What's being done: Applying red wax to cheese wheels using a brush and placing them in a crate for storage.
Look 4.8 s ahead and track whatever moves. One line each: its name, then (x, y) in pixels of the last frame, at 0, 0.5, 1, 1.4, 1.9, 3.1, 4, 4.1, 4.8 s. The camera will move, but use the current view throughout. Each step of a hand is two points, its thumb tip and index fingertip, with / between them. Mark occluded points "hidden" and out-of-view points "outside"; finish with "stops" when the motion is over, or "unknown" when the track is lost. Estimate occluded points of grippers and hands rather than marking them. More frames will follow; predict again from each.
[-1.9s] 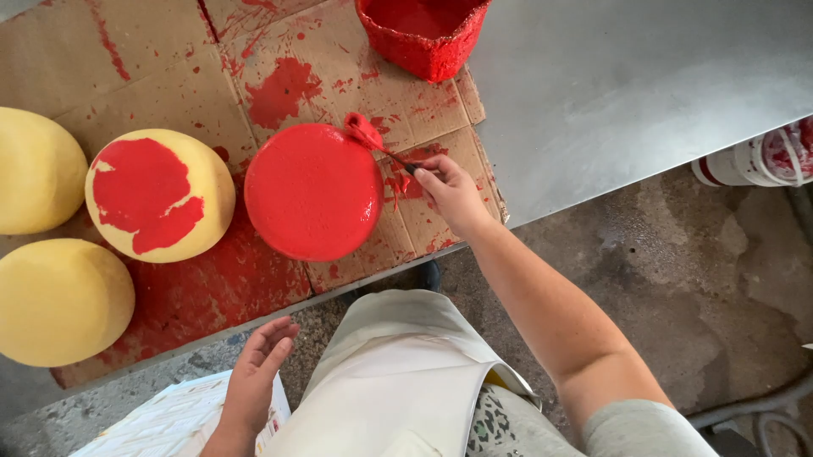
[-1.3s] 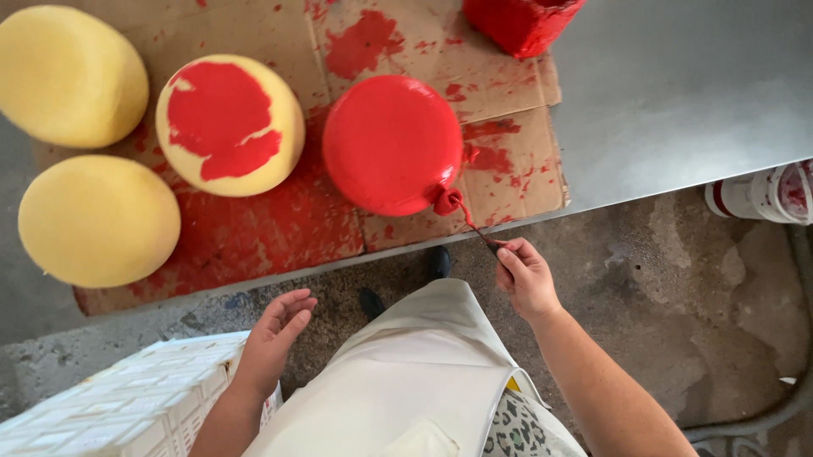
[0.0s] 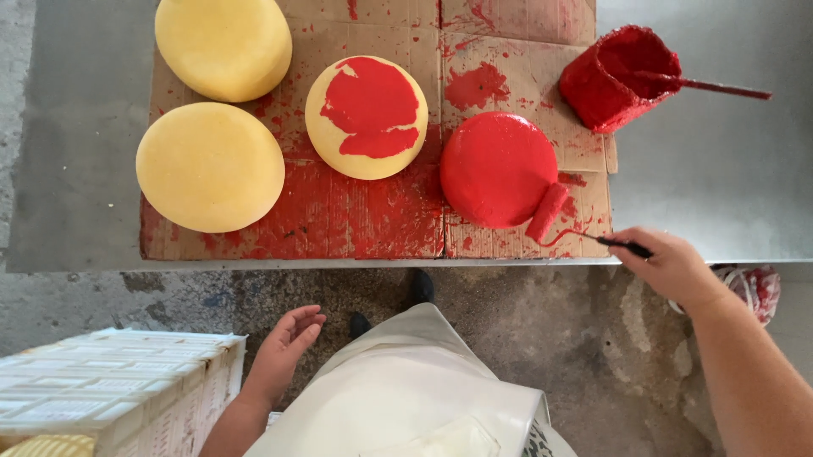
small paint roller with black handle: (569, 231) (508, 208) (491, 195) (577, 231) (495, 201) (631, 168) (550, 116) (552, 134) (550, 177)
fully red waxed cheese wheel: (498, 169) (498, 169) (498, 169) (498, 169) (498, 169) (504, 165) (502, 150) (500, 150) (488, 152)
left hand: (314, 327)/(320, 310) (337, 315)/(340, 299) (361, 307)/(358, 291) (358, 310)/(361, 295) (350, 317)/(353, 301) (466, 196)/(476, 208) (476, 136)/(457, 153) (474, 134)/(455, 153) (448, 143)/(439, 161)
right hand: (614, 253)/(607, 242) (548, 229)/(539, 218) (530, 223)/(524, 211) (620, 260)/(617, 247) (542, 200)/(527, 189) (652, 210)/(655, 203) (566, 137)/(552, 136) (571, 158)/(554, 160) (572, 208)/(571, 204)

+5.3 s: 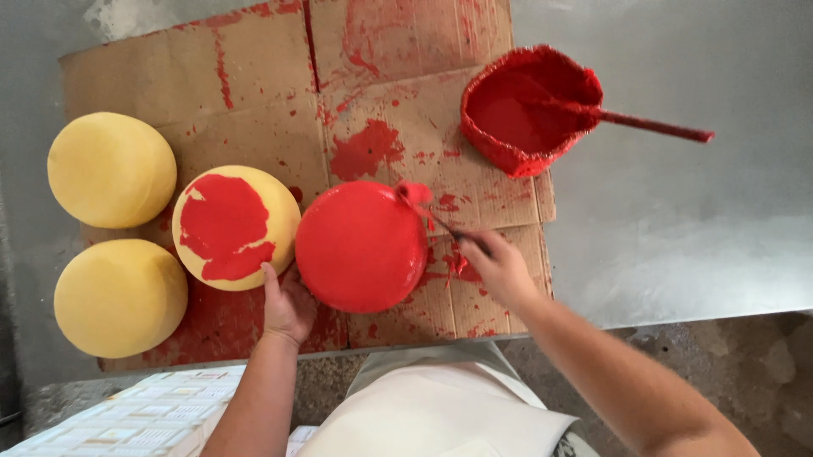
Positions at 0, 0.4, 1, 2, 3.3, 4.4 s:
small paint roller with black handle: (432, 215) (472, 272) (469, 190) (345, 285) (532, 250) (490, 278)
fully red waxed cheese wheel: (361, 246) (361, 251) (386, 259) stops
left hand: (258, 259)/(304, 248) (260, 274)/(307, 253) (350, 343)/(406, 326) (229, 442)/(251, 423) (282, 402)/(307, 382) (302, 392)/(329, 373)
right hand: (462, 248)/(461, 239) (508, 309)/(500, 304) (519, 224)/(511, 215) (364, 321)/(372, 313) (549, 297)/(557, 294) (505, 320)/(501, 318)

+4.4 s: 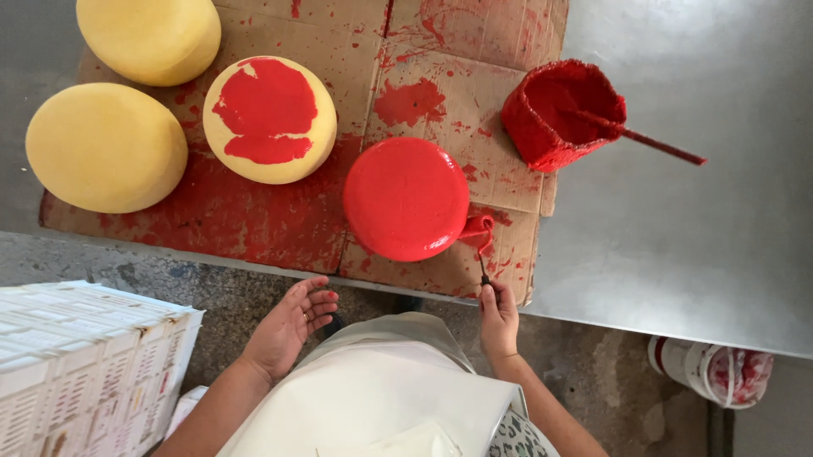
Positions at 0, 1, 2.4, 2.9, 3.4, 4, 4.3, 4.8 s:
small paint roller with black handle: (483, 251) (310, 170) (254, 140) stops
fully red waxed cheese wheel: (406, 199) (406, 199) (406, 199) (406, 197) (351, 273) outside outside outside
left hand: (300, 286)/(324, 282) (194, 320)/(227, 311) (315, 194)/(343, 219) (310, 183)/(356, 190) (233, 292)/(290, 278) outside outside outside
right hand: (488, 289)/(484, 287) (323, 226)/(328, 215) (500, 157)/(474, 181) (464, 123)/(435, 166) (399, 192)/(386, 220) outside outside outside

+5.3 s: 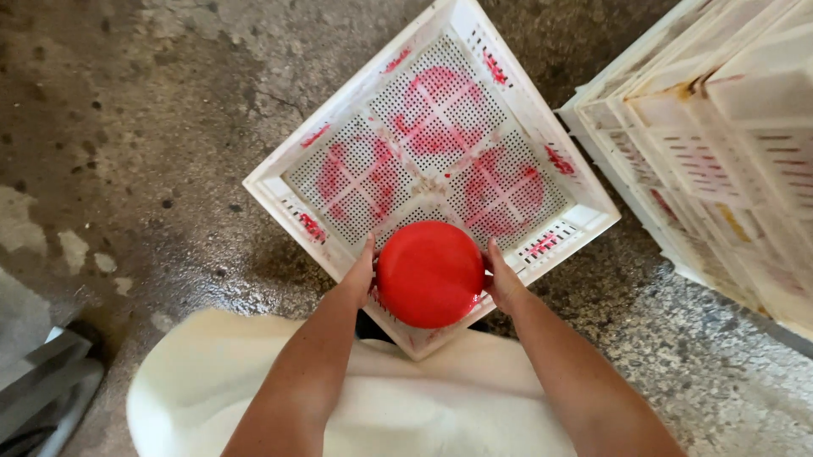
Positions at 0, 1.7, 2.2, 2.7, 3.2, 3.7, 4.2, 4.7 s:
left hand: (370, 228)/(386, 248) outside unknown
right hand: (493, 238)/(473, 250) outside unknown

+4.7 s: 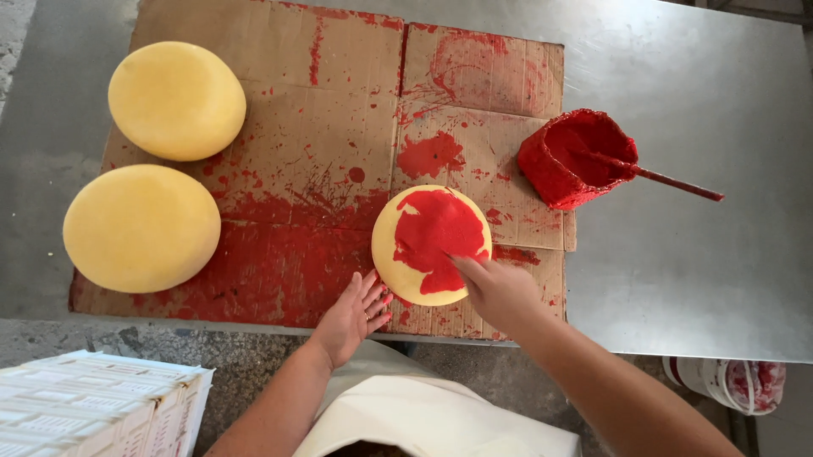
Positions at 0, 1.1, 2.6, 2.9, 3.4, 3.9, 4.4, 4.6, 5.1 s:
small paint roller with black handle: (446, 248) (483, 255) (591, 154) (580, 147) (613, 139) (578, 148) (615, 138) (628, 138) (638, 161)
left hand: (357, 270)/(374, 271) (345, 272)/(375, 273) (347, 289)/(367, 288) (345, 313)/(369, 309) (351, 320)/(372, 315) (355, 317)/(372, 312) (341, 329)/(362, 323) (346, 323)/(366, 317) (354, 321)/(373, 314)
right hand: (460, 275)/(453, 266) (501, 285)/(496, 276) (625, 160)/(611, 160) (609, 153)/(594, 153) (652, 146)/(635, 148) (606, 153)/(589, 154) (656, 151)/(639, 152) (671, 157)/(656, 156) (638, 195)/(636, 196)

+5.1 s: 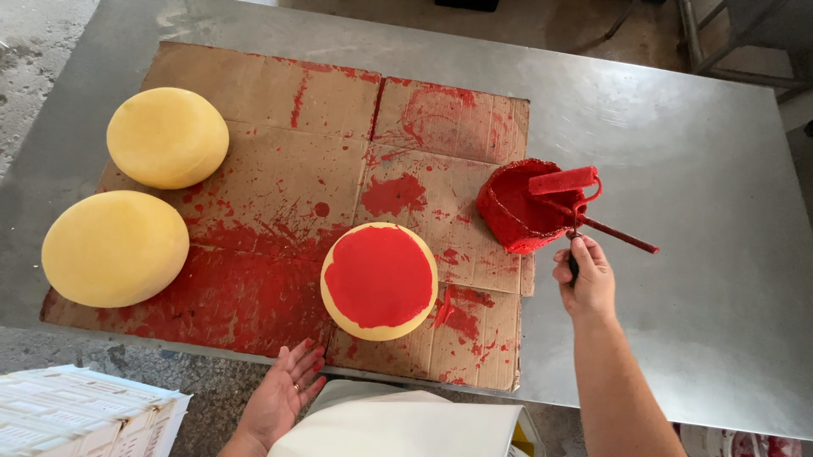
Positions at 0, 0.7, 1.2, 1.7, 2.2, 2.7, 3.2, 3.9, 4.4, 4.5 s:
small paint roller with black handle: (577, 208) (529, 216) (528, 219) (425, 253) (321, 281) (327, 297) (323, 313) (337, 269) (342, 244) (372, 220)
left hand: (281, 346)/(309, 342) (284, 352)/(309, 346) (288, 352)/(314, 346) (286, 358)/(312, 349) (227, 376)/(260, 367) (179, 377)/(218, 368) (160, 362)/(199, 356) (148, 365)/(189, 359) (147, 373)/(188, 364) (153, 370)/(194, 361)
right hand: (577, 241)/(575, 242) (548, 247)/(547, 237) (554, 246)/(553, 237) (459, 276)/(455, 261) (349, 289)/(345, 278) (350, 330)/(346, 311) (329, 358)/(338, 341) (366, 276)/(367, 263) (360, 221)/(363, 218) (387, 198)/(390, 199)

